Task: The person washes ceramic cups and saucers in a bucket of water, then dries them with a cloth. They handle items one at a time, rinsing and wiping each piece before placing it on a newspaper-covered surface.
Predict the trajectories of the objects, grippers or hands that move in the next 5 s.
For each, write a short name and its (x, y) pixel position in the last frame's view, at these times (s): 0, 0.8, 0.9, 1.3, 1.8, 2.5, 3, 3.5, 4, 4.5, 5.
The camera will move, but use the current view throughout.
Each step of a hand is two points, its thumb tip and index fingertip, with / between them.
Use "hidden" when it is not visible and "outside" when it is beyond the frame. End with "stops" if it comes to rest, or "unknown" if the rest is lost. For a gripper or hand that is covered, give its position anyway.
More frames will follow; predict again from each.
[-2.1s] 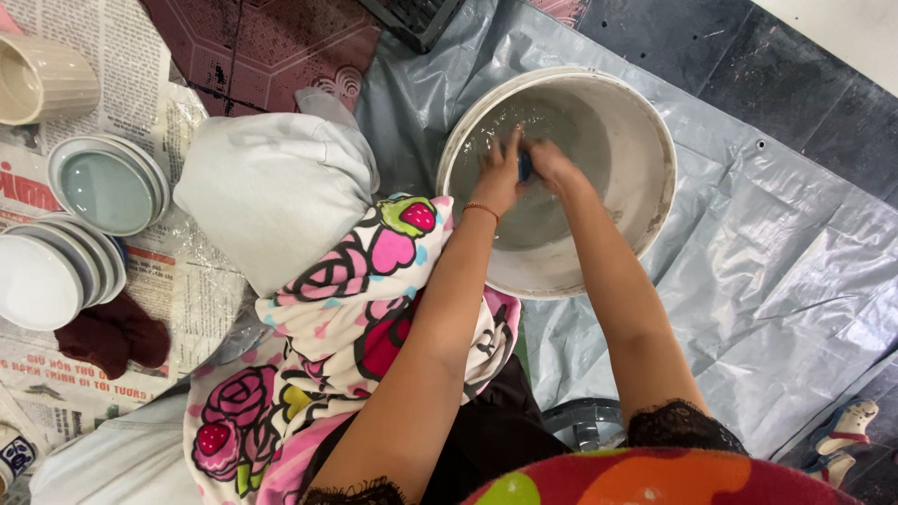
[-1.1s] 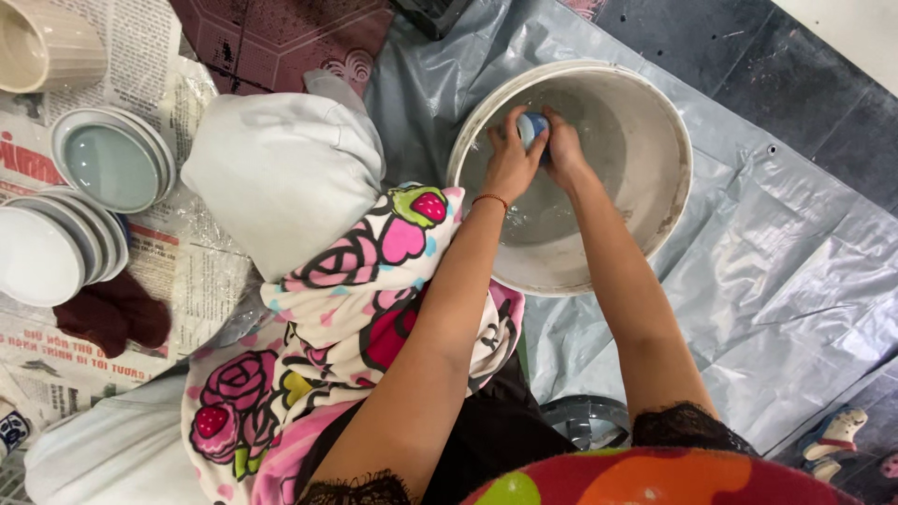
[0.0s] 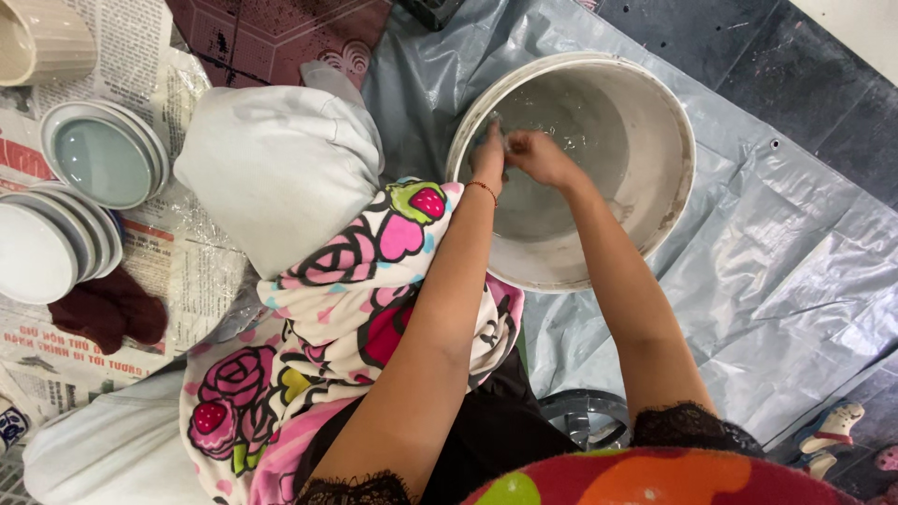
blue ceramic mug: (502, 143) (522, 155) (519, 156) (538, 146) (579, 141) (608, 196) (479, 386) (34, 414) outside outside (9, 426)
dark maroon cloth: (108, 311) (108, 311) (108, 311) (108, 311) (108, 311) (108, 311) (108, 311) (54, 265) (120, 349) (147, 287) (153, 341)
left hand: (497, 122)/(497, 150) (504, 151)/(503, 126) (501, 153)/(500, 134) (537, 149)/(539, 131) (580, 147)/(566, 111) (583, 206)/(584, 180) (286, 415)/(276, 406) (1, 334)/outside (55, 387)/(1, 353) (86, 339)/(83, 295) (60, 383)/(106, 361)
right hand: (503, 156)/(501, 150) (537, 162)/(523, 134) (537, 160)/(523, 137) (531, 155)/(535, 142) (569, 157)/(595, 123) (606, 199)/(585, 186) (511, 431)/(474, 343) (44, 423)/(30, 392) outside outside outside

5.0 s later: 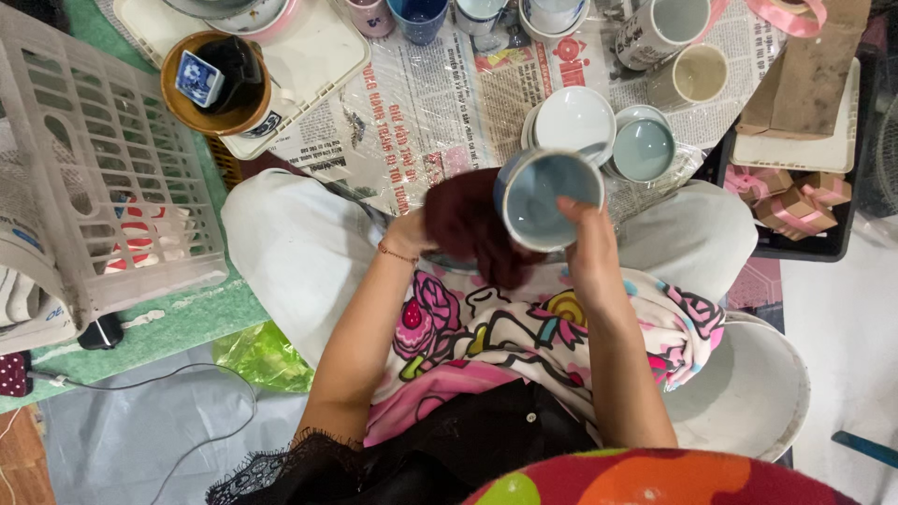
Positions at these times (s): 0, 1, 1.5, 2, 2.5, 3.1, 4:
blue ceramic mug: (550, 198) (472, 202) (482, 209) (499, 193) (501, 181) (491, 180) hidden
dark maroon cloth: (473, 224) (505, 216) (462, 195) (481, 174) (499, 186) (486, 175) (495, 199)
left hand: (481, 195)/(515, 213) (477, 194)/(468, 137) (490, 186)/(491, 139) (487, 178)/(499, 137) (489, 197)/(495, 163) (476, 188)/(471, 163) (489, 211)/(474, 190)
right hand: (570, 205)/(564, 172) (563, 198)/(538, 178) (502, 196)/(534, 180) (533, 190)/(532, 154) (515, 195)/(521, 160) (521, 196)/(519, 140) (519, 208)/(497, 169)

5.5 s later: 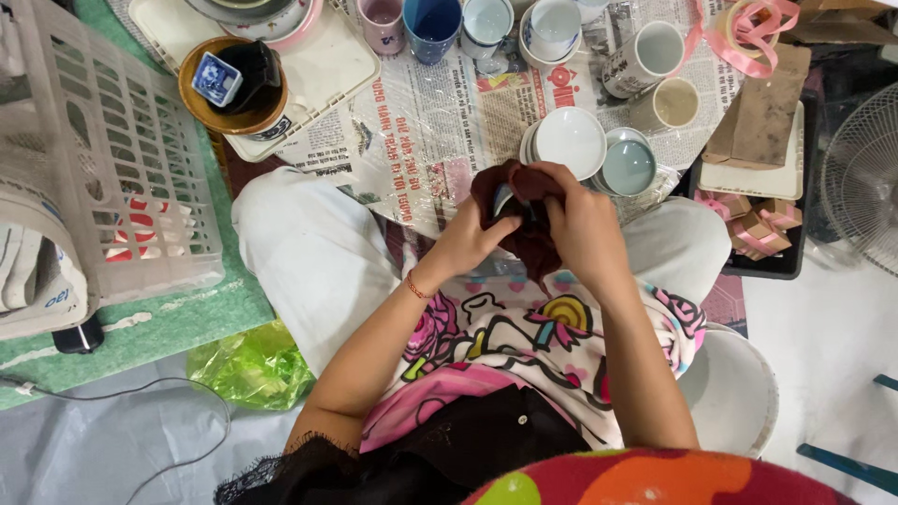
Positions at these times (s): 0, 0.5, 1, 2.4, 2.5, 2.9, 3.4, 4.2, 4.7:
blue ceramic mug: (505, 203) (501, 217) (537, 232) (457, 199) (458, 199) (465, 200) (468, 206) (477, 201) (476, 192)
dark maroon cloth: (522, 213) (494, 223) (460, 195) (486, 199) (503, 211) (484, 199) (499, 210) (511, 218) (568, 208)
left hand: (519, 219)/(514, 167) (494, 226)/(474, 198) (383, 149)/(380, 133) (449, 167)/(507, 174) (469, 179)/(511, 180) (451, 179)/(480, 161) (467, 167)/(500, 173) (504, 221)/(485, 168) (420, 166)/(473, 147)
right hand: (551, 198)/(535, 163) (540, 205)/(537, 159) (570, 209)/(570, 169) (509, 255)/(495, 227) (521, 258)/(499, 232) (481, 217)/(480, 207) (535, 248)/(499, 225) (502, 190)/(487, 196) (561, 195)/(542, 177)

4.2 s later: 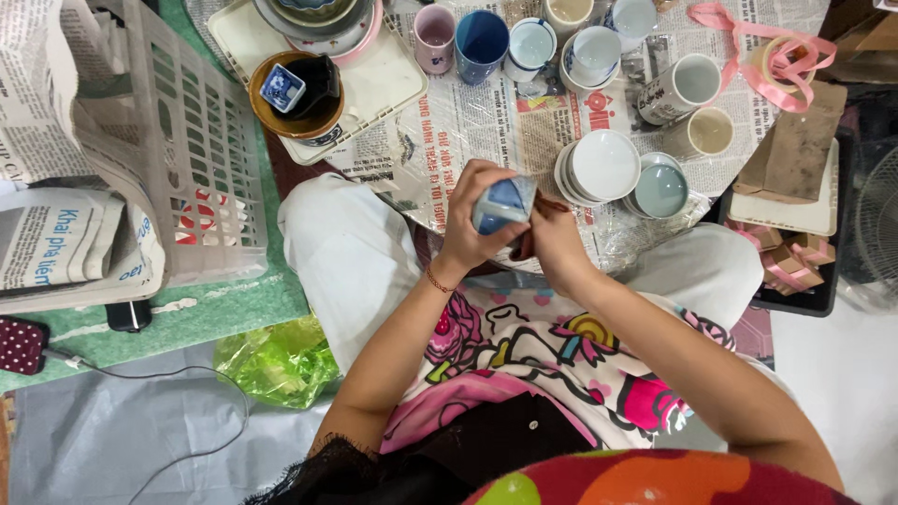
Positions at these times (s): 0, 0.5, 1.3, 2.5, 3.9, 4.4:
blue ceramic mug: (504, 206) (503, 198) (518, 206) (547, 203) (523, 252) (526, 252)
dark maroon cloth: (533, 227) (590, 218) (539, 217) (549, 231) (580, 269) (550, 219)
left hand: (529, 225)/(513, 176) (452, 170)/(502, 157) (518, 199)/(532, 181) (524, 203)/(553, 182) (507, 200)/(561, 180) (531, 236)/(537, 162)
right hand: (526, 200)/(511, 205) (585, 205)/(566, 188) (530, 267)/(535, 236) (547, 220)/(550, 210) (573, 283)/(614, 226) (542, 252)/(546, 203)

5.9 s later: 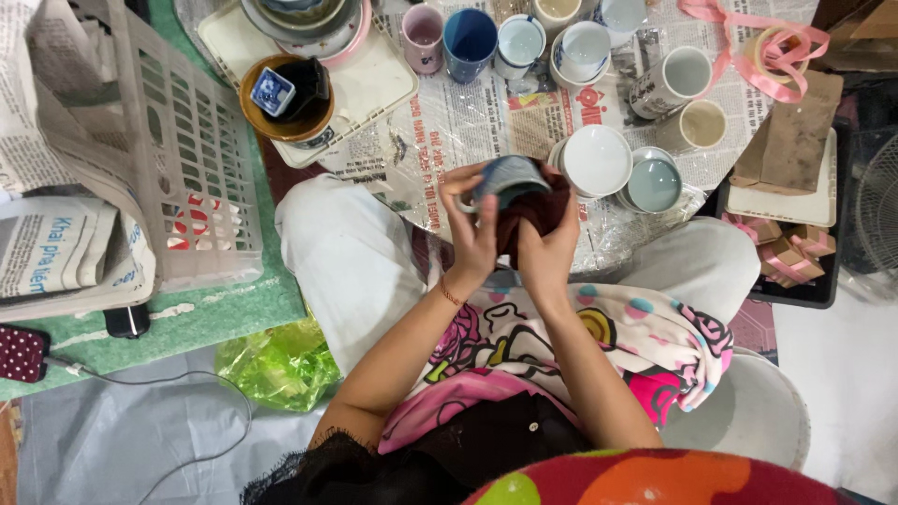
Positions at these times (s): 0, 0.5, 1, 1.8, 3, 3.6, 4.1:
blue ceramic mug: (508, 187) (506, 205) (488, 187) (386, 75) outside (233, 34) (242, 56)
dark maroon cloth: (533, 215) (539, 210) (538, 217) (458, 205) (460, 214) stops
left hand: (492, 196)/(478, 179) (484, 207)/(478, 179) (471, 204)/(477, 210) (394, 87)/(367, 96) (231, 79)/(210, 53) (232, 99)/(227, 79) (235, 106)/(228, 106)
right hand: (525, 218)/(546, 167) (536, 226)/(537, 177) (542, 238)/(528, 228) (473, 194)/(447, 143) outside (230, 14)/outside (240, 25)/outside

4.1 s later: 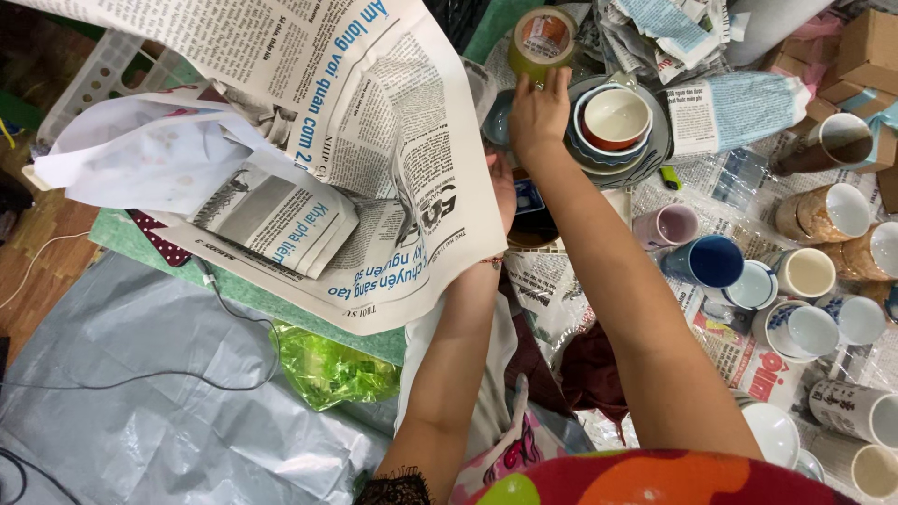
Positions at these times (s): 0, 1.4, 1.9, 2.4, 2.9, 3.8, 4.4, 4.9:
blue ceramic mug: (502, 121) (567, 121) (567, 121) (567, 121) (567, 121) (567, 121) hidden hidden
tall white cup with black lettering: (856, 411) (856, 411) (856, 411) (856, 411) (860, 391) outside outside outside
left hand: (484, 161)/(478, 157) (781, 304)/(815, 276) (665, 251)/(717, 201) (684, 281)/(733, 225) (711, 315)/(769, 292) outside outside outside
right hand: (525, 103)/(532, 76) (810, 300)/(832, 269) (844, 364)/(879, 341) (811, 390)/outside (807, 380)/(891, 390) outside outside outside

